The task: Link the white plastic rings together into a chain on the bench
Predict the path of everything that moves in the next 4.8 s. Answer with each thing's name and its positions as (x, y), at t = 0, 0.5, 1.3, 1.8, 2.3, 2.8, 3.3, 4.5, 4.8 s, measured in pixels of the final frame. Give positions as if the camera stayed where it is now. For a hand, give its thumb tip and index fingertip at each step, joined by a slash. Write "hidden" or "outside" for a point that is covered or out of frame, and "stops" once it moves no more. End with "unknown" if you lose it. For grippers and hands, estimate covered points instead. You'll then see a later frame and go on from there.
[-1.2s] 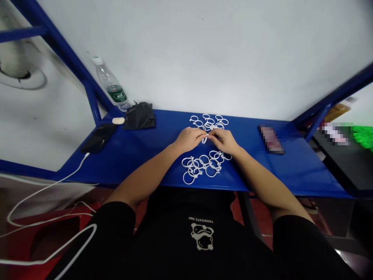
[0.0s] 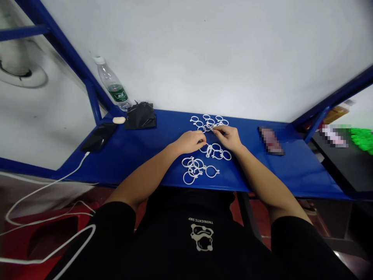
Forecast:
white plastic ring: (204, 147) (204, 141) (203, 137) (205, 138) (208, 130) (211, 138) (211, 138) hidden hidden
white plastic ring: hidden hidden (199, 157) (199, 157) (199, 157) (199, 157) (201, 153) (205, 140) (206, 139)
left hand: (205, 142)/(204, 145) (203, 135)/(203, 137) (203, 133)/(203, 134) (205, 135)/(205, 137) (204, 136)/(205, 136) (198, 151)/(199, 154) (199, 149)/(199, 152) (203, 135)/(204, 137) (206, 137)/(205, 139)
right hand: (214, 131)/(211, 130) (211, 140)/(207, 139) (209, 137)/(207, 136) (208, 137)/(205, 137) (212, 131)/(208, 129) (213, 130)/(212, 129) (211, 135)/(209, 135) (208, 138)/(208, 137) (208, 138)/(208, 139)

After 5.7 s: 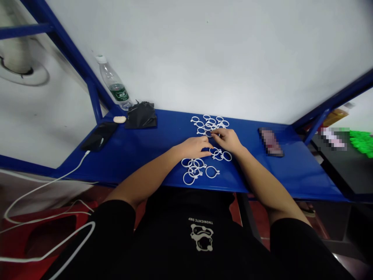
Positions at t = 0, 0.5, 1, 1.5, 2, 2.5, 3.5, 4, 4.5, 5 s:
white plastic ring: (214, 152) (210, 140) (204, 137) (206, 140) (210, 133) hidden hidden hidden hidden hidden
white plastic ring: (227, 156) (227, 156) (227, 156) (227, 156) (227, 156) (223, 153) (209, 139) (211, 133) hidden hidden
white plastic ring: (218, 156) (218, 156) (218, 156) (218, 156) (218, 156) (215, 148) (216, 147) (216, 147) (215, 146) (209, 139)
left hand: (210, 153)/(213, 149) (206, 144)/(207, 143) (208, 140)/(206, 135) (207, 138)/(208, 137) (206, 141)/(207, 137) (206, 143)/(207, 141) (207, 140)/(205, 144) (207, 140)/(208, 138) (207, 144)/(208, 144) (207, 139)/(207, 140)
right hand: (213, 134)/(209, 135) (214, 134)/(208, 134) (211, 137)/(207, 136) (209, 139)/(206, 139) (216, 141)/(216, 140) (212, 146)/(210, 147) (209, 139)/(210, 141) (215, 130)/(213, 130) (211, 143)/(214, 143) (209, 138)/(207, 139)

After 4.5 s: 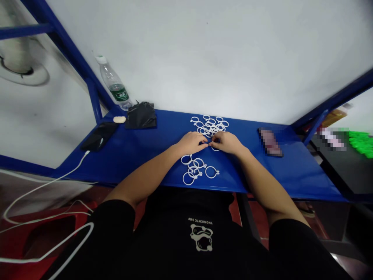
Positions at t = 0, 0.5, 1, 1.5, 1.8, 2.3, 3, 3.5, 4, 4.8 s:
white plastic ring: (215, 146) (209, 139) (209, 139) (213, 132) (217, 133) hidden hidden hidden hidden hidden
white plastic ring: (185, 159) (185, 159) (185, 159) (185, 159) (186, 159) (200, 139) (206, 140) (212, 136) (209, 139) (209, 139)
white plastic ring: (198, 163) (198, 163) (198, 163) (198, 163) (198, 163) (198, 163) (198, 163) (198, 163) (204, 156) (210, 154)
white plastic ring: hidden (193, 165) (193, 165) (193, 165) (193, 165) (193, 165) (193, 165) (193, 165) (197, 156) (198, 155)
left hand: (206, 144)/(208, 144) (207, 139)/(207, 140) (206, 138)/(205, 141) (202, 146)/(198, 145) (190, 158)/(189, 154) (200, 135)/(202, 135) (206, 138)/(206, 141) (203, 158)/(204, 149) (199, 154)/(200, 153) (206, 152)/(206, 149)
right hand: (210, 144)/(213, 143) (209, 139)/(207, 140) (210, 137)/(207, 138) (216, 129)/(213, 128) (219, 128)/(217, 126) (206, 139)/(205, 136) (208, 139)/(208, 141) (215, 128)/(219, 134) (214, 129)/(218, 135) (214, 132)/(216, 135)

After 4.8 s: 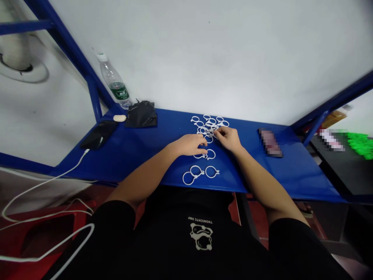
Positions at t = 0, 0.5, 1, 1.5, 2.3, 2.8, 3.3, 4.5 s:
white plastic ring: (210, 154) (211, 149) (209, 146) (206, 137) (208, 139) (213, 133) (215, 144) hidden
white plastic ring: (198, 155) (200, 152) (203, 149) (206, 146) (206, 146) (206, 146) (204, 145) (209, 136)
left hand: (206, 152)/(206, 148) (206, 154)/(208, 155) (206, 151)/(206, 153) (208, 136)/(206, 134) (208, 135)/(208, 136) (206, 133)/(209, 131) (208, 151)/(204, 148) (206, 134)/(209, 136)
right hand: (214, 131)/(216, 135) (213, 131)/(216, 136) (211, 134)/(213, 137) (208, 140)/(206, 139) (209, 138)/(208, 140) (215, 131)/(214, 133) (213, 135)/(212, 137) (208, 138)/(205, 136)

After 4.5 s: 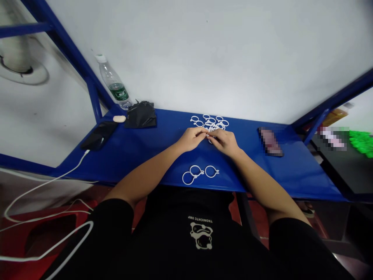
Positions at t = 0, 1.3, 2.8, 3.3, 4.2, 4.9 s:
white plastic ring: (210, 171) (211, 172) (206, 136) (210, 135) (209, 136) (213, 134)
white plastic ring: (195, 170) (195, 170) (195, 170) (195, 170) (195, 170) (188, 152)
left hand: (206, 134)/(209, 136) (219, 192)/(227, 173) (210, 136)/(208, 135) (210, 134)/(211, 132) (209, 133)/(211, 133) (197, 149)/(192, 149)
right hand: (208, 138)/(205, 135) (217, 128)/(217, 130) (210, 136)/(206, 135) (212, 134)/(211, 136) (211, 134)/(210, 136) (215, 128)/(218, 133)

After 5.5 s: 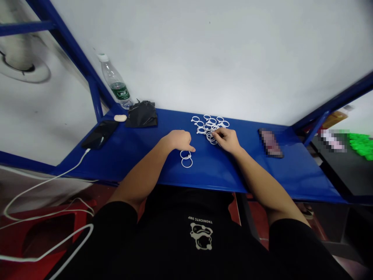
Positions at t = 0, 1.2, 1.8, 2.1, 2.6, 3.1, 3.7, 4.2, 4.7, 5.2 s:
white plastic ring: (185, 154) (206, 137) (206, 140) (206, 138) (207, 138) (209, 138) (214, 135) (213, 135) hidden hidden
white plastic ring: (186, 162) (200, 153) (200, 153) (200, 153) (200, 153) (200, 153) (200, 153) (200, 151) (204, 141) (204, 140)
left hand: (194, 151)/(185, 148) (209, 135)/(210, 135) (208, 136)/(206, 138) (208, 134)/(208, 136) (208, 135)/(209, 135) (208, 135)/(209, 136) (209, 148)/(205, 144) (207, 151)/(204, 149) (208, 136)/(207, 137) (207, 136)/(208, 136)
right hand: (212, 133)/(214, 136) (208, 137)/(207, 137) (210, 138)/(209, 142) (210, 137)/(209, 137) (211, 137)/(209, 138) (211, 136)/(208, 136) (218, 129)/(217, 129) (216, 130)/(215, 130) (211, 138)/(207, 137) (208, 139)/(207, 140)

